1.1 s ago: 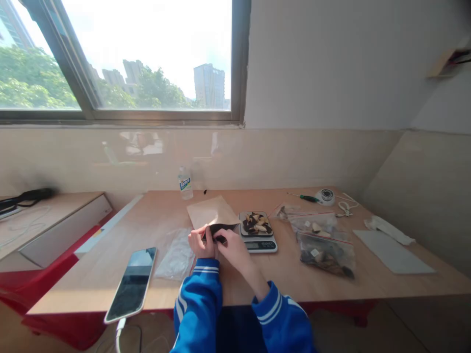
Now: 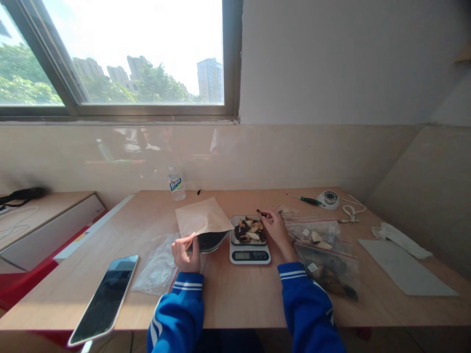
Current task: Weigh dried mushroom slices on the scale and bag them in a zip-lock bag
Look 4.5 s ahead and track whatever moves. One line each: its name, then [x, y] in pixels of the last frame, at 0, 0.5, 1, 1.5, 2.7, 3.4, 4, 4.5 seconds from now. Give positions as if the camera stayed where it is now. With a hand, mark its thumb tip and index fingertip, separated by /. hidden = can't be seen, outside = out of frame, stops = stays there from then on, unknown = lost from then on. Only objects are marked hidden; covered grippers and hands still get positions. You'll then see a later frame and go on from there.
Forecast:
brown kraft paper pouch: [203, 222] [204, 221] [203, 220] [203, 221] [204, 218] [201, 212] stops
clear zip-lock bag with red strip: [158, 265] [158, 265] [158, 265] [158, 265] [158, 265] [158, 265] [160, 263] [176, 258]
small dark mushroom slice: [262, 213] [261, 217] [258, 218] hidden [273, 234] hidden hidden [274, 242]
left hand: [195, 237]/[195, 237] [197, 237]/[196, 236] [197, 237]/[196, 236] [198, 237]/[196, 237] [199, 234]/[197, 233] [192, 239]/[193, 233] [182, 265]/[174, 251] [185, 269]/[184, 262]
right hand: [264, 216]/[263, 213] [266, 221]/[261, 215] [266, 219]/[261, 216] [247, 243]/[247, 233] [275, 235]/[273, 228] [281, 239]/[277, 230] [280, 238]/[275, 230] [281, 241]/[274, 236]

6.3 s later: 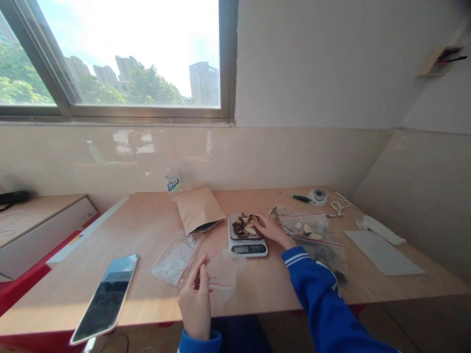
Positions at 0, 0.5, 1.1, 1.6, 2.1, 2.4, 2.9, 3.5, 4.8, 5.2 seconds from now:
clear zip-lock bag with red strip: [222, 275] [218, 269] [212, 272] [207, 274] [213, 280] [208, 286] [208, 273] [207, 272] [204, 272] [204, 274]
pile of dried mushroom slices: [246, 226] [245, 225] [239, 227] [241, 225] [240, 225] [206, 268] [207, 274] [207, 273] [203, 268] [202, 270]
left hand: [204, 263]/[204, 256] [196, 265]/[197, 254] [189, 266]/[191, 257] [186, 271]/[189, 259] [193, 273]/[197, 259] [190, 271]/[190, 260] [184, 276]/[185, 263] [185, 276]/[187, 263] stops
right hand: [256, 222]/[253, 215] [258, 217]/[258, 216] [241, 231]/[241, 221] [242, 232]/[247, 227] [237, 227]/[237, 232] [194, 273]/[196, 272] [231, 226]/[231, 213] [235, 217]/[232, 218] [248, 238]/[239, 231] [227, 248]/[222, 240]

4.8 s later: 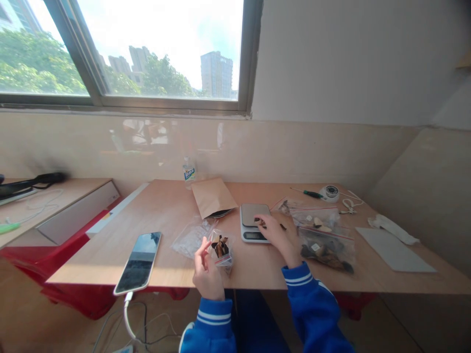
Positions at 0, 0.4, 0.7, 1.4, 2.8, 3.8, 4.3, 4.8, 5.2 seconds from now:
clear zip-lock bag with red strip: [221, 250] [221, 252] [224, 251] [249, 251] [259, 275] [258, 270] stops
pile of dried mushroom slices: [221, 246] [220, 248] [223, 249] [249, 255] [263, 282] [263, 273] stops
left hand: [206, 251]/[208, 242] [205, 251]/[208, 243] [207, 250]/[209, 242] [221, 243]/[225, 241] [234, 257]/[230, 254] [233, 257]/[230, 254] [232, 257]/[229, 253] [232, 257]/[229, 256] [235, 257]/[231, 252]
right hand: [260, 225]/[251, 219] [243, 231]/[237, 224] [227, 266]/[237, 235] [270, 246]/[261, 235] [282, 256]/[271, 253] [285, 257]/[281, 251] stops

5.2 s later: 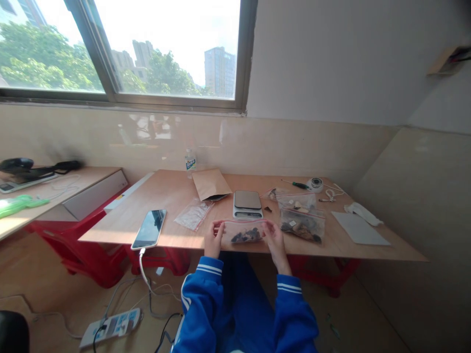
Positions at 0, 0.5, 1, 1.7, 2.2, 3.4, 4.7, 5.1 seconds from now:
left hand: [225, 224]/[223, 222] [226, 226]/[225, 226] [226, 227]/[225, 228] [222, 227]/[221, 227] [225, 227]/[223, 222] [228, 226]/[227, 222] [233, 231]/[232, 228] [235, 232]/[233, 231]
right hand: [264, 224]/[264, 221] [260, 226]/[259, 225] [263, 224]/[262, 224] [257, 225]/[256, 218] [255, 226]/[253, 224] [256, 227]/[254, 225] [249, 233]/[246, 231] [248, 231]/[245, 230]

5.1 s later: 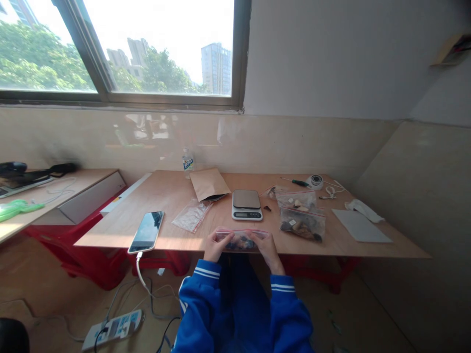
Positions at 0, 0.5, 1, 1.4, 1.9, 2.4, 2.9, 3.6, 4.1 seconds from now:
clear zip-lock bag with red strip: [241, 241] [238, 237] [236, 236] [234, 237] [230, 234] [230, 235] [264, 221] [296, 208] [297, 207]
pile of dried mushroom slices: [241, 243] [238, 240] [237, 238] [234, 239] [230, 236] [230, 239] hidden hidden [297, 212]
small dark mushroom slice: [266, 208] [266, 208] [266, 208] [266, 208] [266, 208] [266, 208] [266, 208] [266, 208] [262, 196]
left hand: [234, 234]/[231, 233] [229, 228]/[228, 227] [232, 229]/[235, 228] [231, 229]/[235, 226] [221, 224]/[222, 221] [221, 222]/[220, 221] [210, 220]/[214, 220] [205, 220]/[208, 222] [199, 223]/[203, 224]
right hand: [247, 233]/[244, 231] [251, 225]/[251, 212] [242, 227]/[235, 232] [237, 229]/[229, 227] [238, 227]/[232, 226] [237, 227]/[235, 229] unknown

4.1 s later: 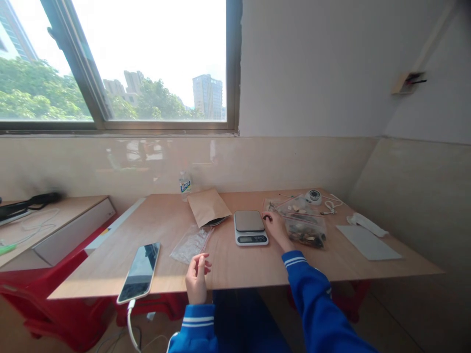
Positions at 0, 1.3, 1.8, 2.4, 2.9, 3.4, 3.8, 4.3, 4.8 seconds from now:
brown kraft paper pouch: [208, 208] [213, 212] [217, 218] [215, 215] [210, 212] stops
small dark mushroom slice: [266, 218] [252, 221] [252, 221] [252, 221] [252, 221] hidden hidden hidden hidden
left hand: [204, 256]/[208, 256] [207, 221]/[208, 218] [212, 231]/[214, 226] [211, 226]/[212, 221] [205, 225]/[204, 219] stops
right hand: [269, 219]/[262, 214] [217, 236]/[209, 236] unknown

